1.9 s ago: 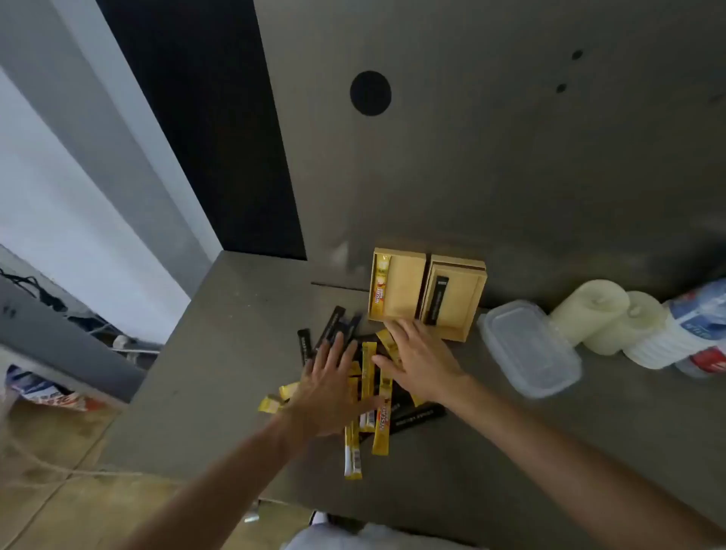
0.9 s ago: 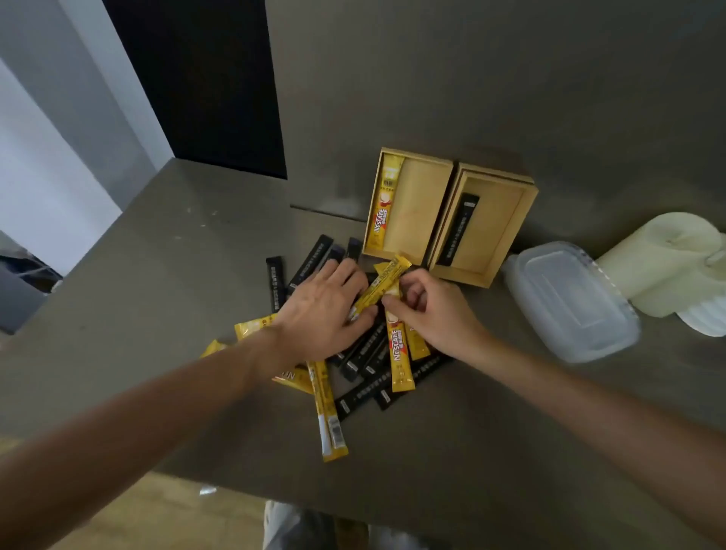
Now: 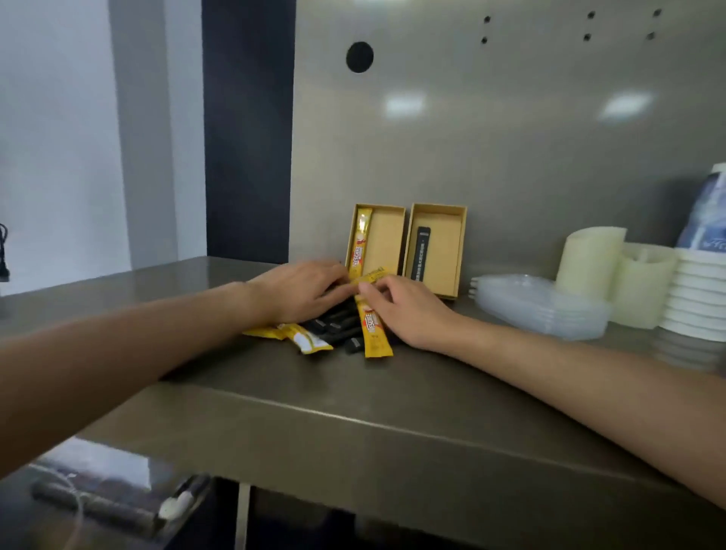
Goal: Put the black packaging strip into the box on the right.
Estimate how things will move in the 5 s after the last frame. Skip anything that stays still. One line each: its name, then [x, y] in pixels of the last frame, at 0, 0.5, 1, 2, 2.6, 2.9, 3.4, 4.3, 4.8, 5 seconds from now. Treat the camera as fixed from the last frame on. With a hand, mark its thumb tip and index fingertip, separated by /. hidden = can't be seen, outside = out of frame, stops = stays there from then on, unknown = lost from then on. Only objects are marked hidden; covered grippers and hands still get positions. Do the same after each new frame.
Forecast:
black coffee sachet: hidden hidden [340, 266] [357, 251] [362, 253] [365, 245] [428, 225] [412, 253] [407, 247] [398, 241]
yellow Nescafe sachet: [369, 279] [367, 287] [364, 278] [346, 302] stops
left hand: [358, 288]/[343, 295] [364, 294]/[350, 298] [361, 283]/[352, 290] [346, 264]/[346, 260] [342, 263]/[350, 253] [355, 276]/[359, 272] [355, 266]/[358, 267] [347, 256]/[350, 257] [339, 253]/[342, 254] [320, 268]/[322, 264]
right hand: [356, 283]/[368, 299] [356, 298]/[369, 302] [366, 294]/[382, 292] [390, 252]/[385, 256] [387, 264]/[386, 254] [377, 263]/[370, 264] [437, 228]/[439, 216] [422, 258]/[422, 256] [410, 261]/[412, 252] [395, 254]/[391, 253]

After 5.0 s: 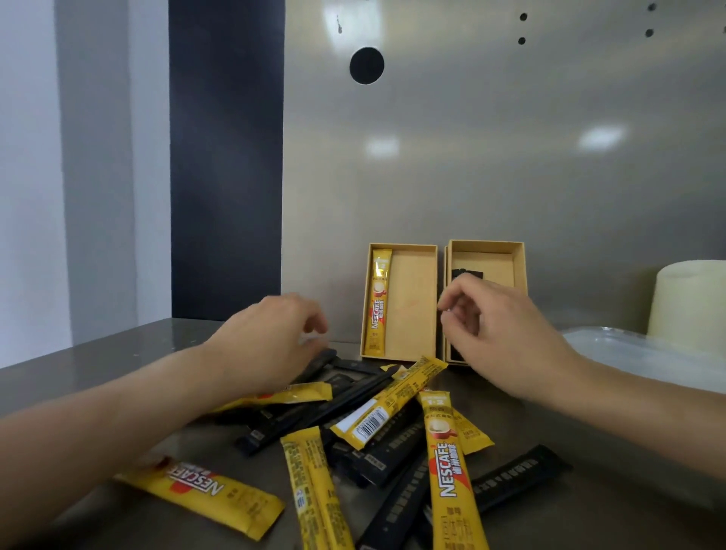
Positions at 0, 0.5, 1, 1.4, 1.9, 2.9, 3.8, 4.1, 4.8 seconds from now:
black coffee sachet: [315, 364] [316, 355] [405, 333] [413, 303] [429, 324] [490, 316] [501, 302] stops
left hand: [332, 337]/[332, 328] [322, 360]/[326, 347] [386, 318]/[361, 366] [345, 261]/[373, 317] [396, 351]/[384, 371] [389, 341]/[387, 350] [315, 313]/[335, 318] [317, 368]/[320, 354] [313, 370]/[322, 366]
right hand: [443, 312]/[439, 310] [394, 363]/[377, 366] [409, 343]/[393, 308] [446, 304]/[438, 323] [436, 320]/[424, 323] [473, 296]/[476, 259] [429, 315]/[407, 313] [401, 369]/[394, 389] [400, 367]/[386, 383]

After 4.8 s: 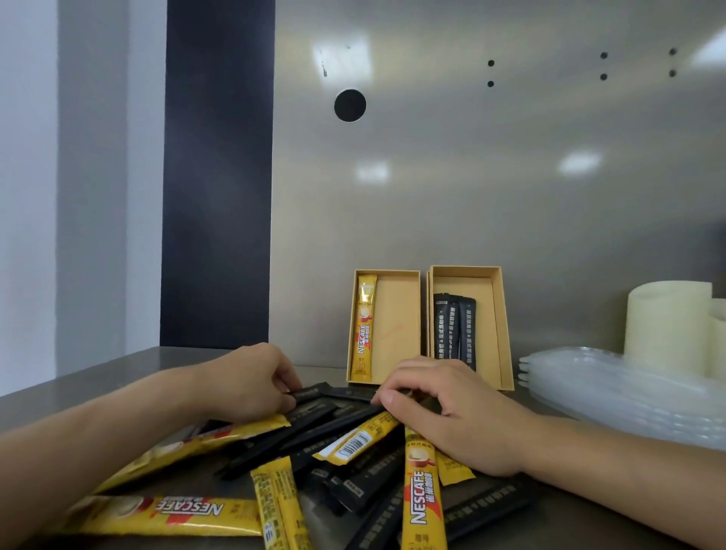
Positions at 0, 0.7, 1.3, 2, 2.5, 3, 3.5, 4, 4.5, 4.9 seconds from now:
black coffee sachet: [304, 395] [373, 365] [368, 346] [400, 336] [498, 266] [486, 330] [485, 343] [488, 353] stops
black coffee sachet: [440, 330] [440, 330] [440, 330] [440, 330] [440, 330] [440, 330] [440, 330] [441, 340] [448, 342] [453, 304]
left hand: [298, 396]/[308, 393] [371, 380]/[381, 381] [330, 336]/[353, 327] [353, 359]/[349, 366] [341, 350]/[341, 355] [343, 356]/[344, 361] [344, 359]/[344, 366] [345, 362]/[345, 370] [346, 363]/[346, 369] [349, 356]/[348, 363]
right hand: [381, 392]/[370, 408] [408, 350]/[393, 360] [415, 346]/[405, 366] [409, 332]/[408, 327] [502, 247]/[499, 247] [477, 302]/[479, 279] [477, 321]/[477, 293] [452, 307]/[434, 291] [441, 292]/[452, 284] [444, 291]/[449, 291]

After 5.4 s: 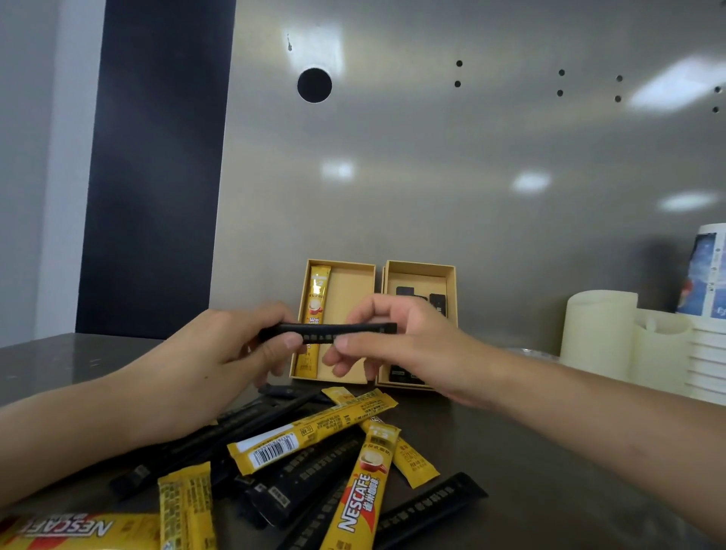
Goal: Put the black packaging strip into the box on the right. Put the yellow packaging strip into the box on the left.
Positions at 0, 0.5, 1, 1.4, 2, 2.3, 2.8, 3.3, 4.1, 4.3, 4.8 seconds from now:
black coffee sachet: [329, 333] [338, 334] [406, 303] [398, 334] [392, 336] [381, 317] stops
yellow Nescafe sachet: [314, 431] [314, 431] [314, 431] [314, 431] [314, 431] [314, 431] [318, 407] [316, 346] [301, 326] [306, 329] [304, 309]
left hand: [301, 342]/[314, 350] [313, 353]/[320, 335] [298, 326]/[304, 327] [296, 332]/[302, 336] [295, 337]/[300, 346] [317, 391]/[310, 401] [320, 379]/[313, 403] [298, 328]/[294, 337] [278, 294]/[271, 304] [285, 318]/[280, 325] [290, 331]/[283, 347]
right hand: [342, 343]/[339, 337] [336, 336]/[334, 333] [405, 299]/[406, 311] [397, 322]/[406, 309] [388, 332]/[396, 329] [377, 319]/[378, 328] [332, 402]/[330, 410] [351, 357]/[337, 388] [349, 360]/[344, 360] [376, 332]/[370, 341] [372, 333]/[361, 325]

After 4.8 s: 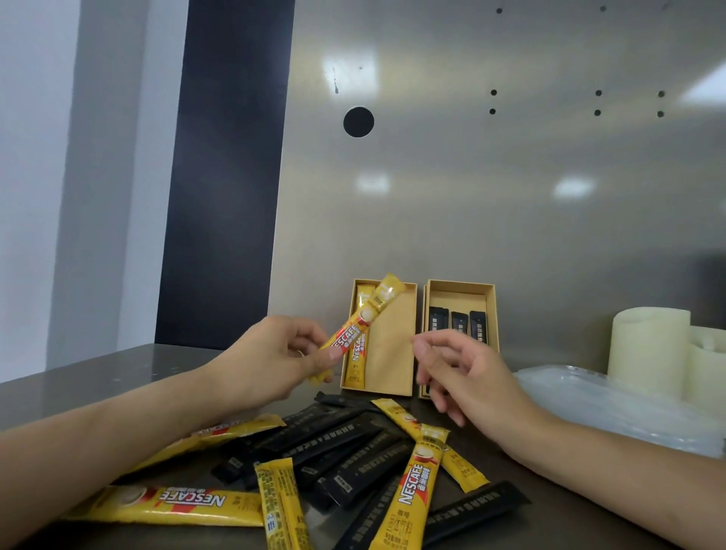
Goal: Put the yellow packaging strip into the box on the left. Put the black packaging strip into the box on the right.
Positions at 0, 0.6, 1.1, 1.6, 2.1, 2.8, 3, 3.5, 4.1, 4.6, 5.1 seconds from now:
yellow Nescafe sachet: [356, 327] [396, 357] [388, 307] [373, 334] stops
black coffee sachet: hidden hidden hidden hidden hidden hidden [286, 456] [353, 411] [392, 387] [401, 366] [431, 347]
black coffee sachet: hidden hidden hidden hidden hidden hidden hidden [344, 380] [342, 352] [323, 327] [323, 350]
left hand: [345, 346]/[338, 360] [362, 398]/[366, 377] [342, 374]/[342, 370] [337, 382]/[339, 376] [340, 388]/[341, 382] [340, 387]/[349, 393] [365, 407]/[351, 413] [366, 393]/[366, 393] [370, 351]/[382, 367] [349, 324]/[361, 349] [367, 352]/[356, 367]
right hand: [418, 349]/[407, 341] [413, 355]/[400, 354] [387, 297]/[391, 306] [374, 322]/[381, 328] [375, 349]/[367, 317] [419, 403]/[390, 416] [405, 418]/[387, 427] [397, 411]/[387, 415] [424, 373]/[416, 397] [442, 346]/[430, 377] [445, 324]/[440, 324]

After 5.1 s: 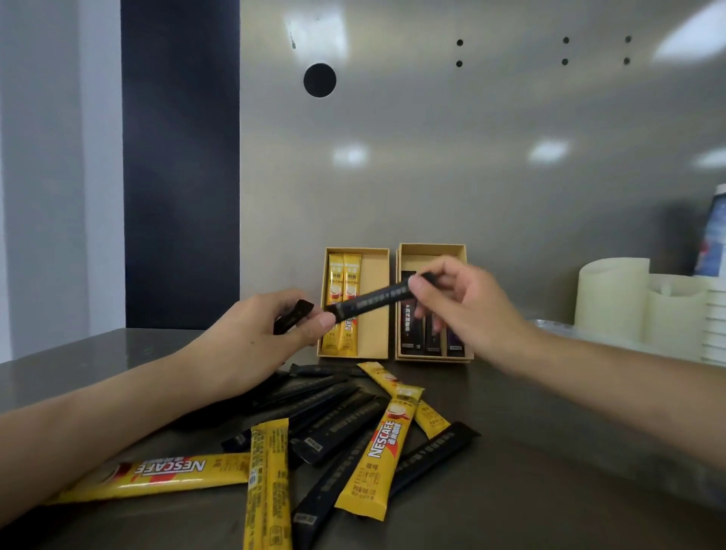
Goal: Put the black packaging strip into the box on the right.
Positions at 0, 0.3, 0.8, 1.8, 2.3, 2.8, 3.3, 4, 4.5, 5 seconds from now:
black coffee sachet: [380, 297] [444, 264] [451, 312] [417, 318] stops
black coffee sachet: [339, 426] [339, 426] [339, 426] [339, 426] [343, 437] [343, 389] [350, 308] [364, 326] [358, 321] [375, 298]
black coffee sachet: hidden hidden hidden [313, 421] [313, 421] [329, 405] [385, 304] [383, 340] [371, 378] [371, 378]
left hand: [333, 316]/[327, 333] [335, 320]/[334, 331] [337, 323]/[337, 332] [326, 355]/[334, 349] [310, 335]/[321, 335] [311, 337]/[323, 339] [301, 296]/[315, 315] [313, 307]/[316, 333] [308, 310]/[312, 322] [329, 329]/[325, 338]
right hand: [414, 285]/[410, 286] [462, 241]/[467, 227] [442, 290]/[438, 269] [396, 314]/[409, 313] [346, 431]/[302, 400] [347, 400]/[335, 402] [376, 321]/[362, 331] [368, 351]/[365, 318] [401, 310]/[389, 323] [405, 280]/[402, 278]

